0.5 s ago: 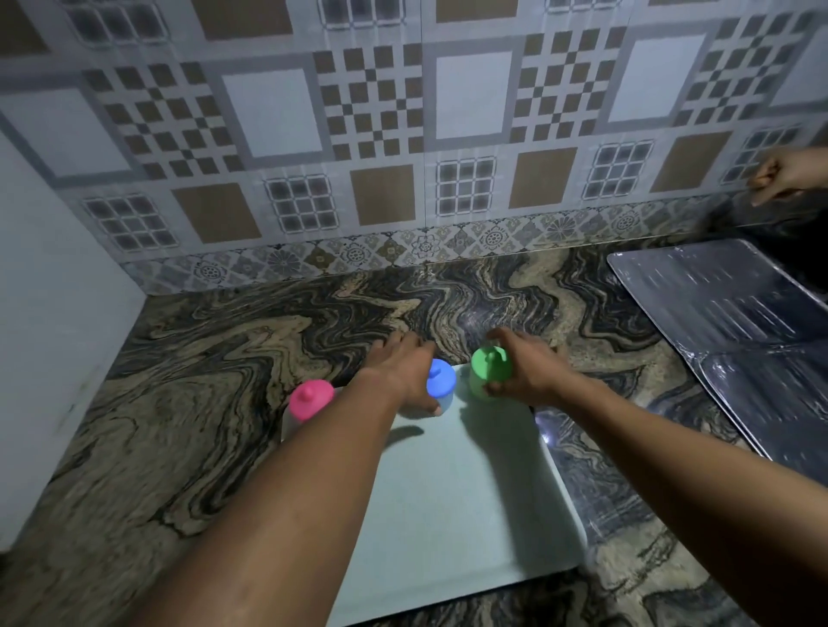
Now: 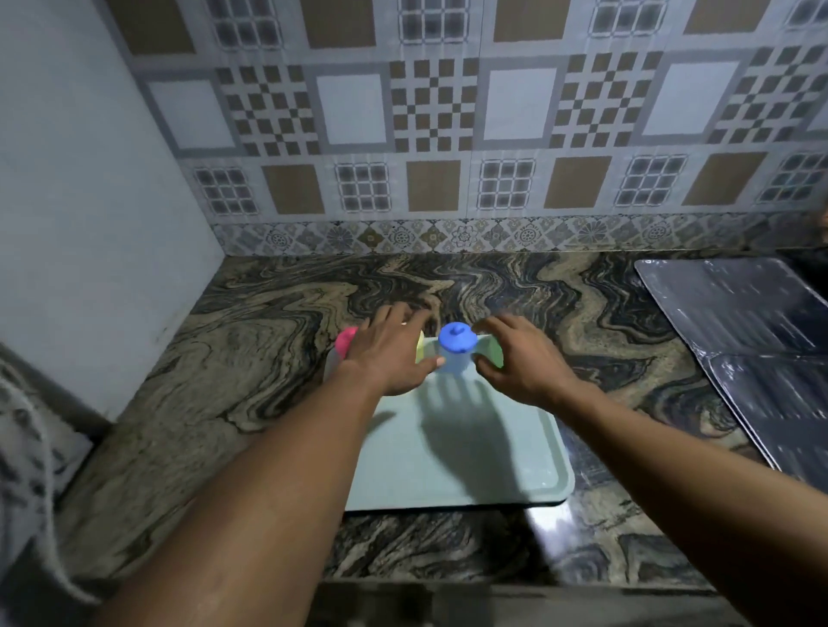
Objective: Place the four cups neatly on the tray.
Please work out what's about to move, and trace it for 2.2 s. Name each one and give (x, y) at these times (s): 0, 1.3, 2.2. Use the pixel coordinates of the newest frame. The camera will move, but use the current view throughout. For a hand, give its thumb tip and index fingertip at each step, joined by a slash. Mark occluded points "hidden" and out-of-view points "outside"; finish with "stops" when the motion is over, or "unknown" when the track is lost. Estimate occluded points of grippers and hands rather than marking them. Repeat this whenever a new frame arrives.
pale green tray: (446, 420) (412, 351) (405, 296)
green lidded cup: (489, 352) (473, 294) (452, 244)
blue lidded cup: (455, 348) (433, 298) (423, 251)
yellow lidded cup: (419, 348) (387, 298) (380, 247)
pink lidded cup: (347, 346) (343, 299) (344, 244)
left hand: (443, 357)/(427, 312) (369, 415)/(362, 387) (364, 343)/(362, 322)
right hand: (477, 361)/(480, 336) (428, 417)/(430, 395) (415, 343)/(416, 324)

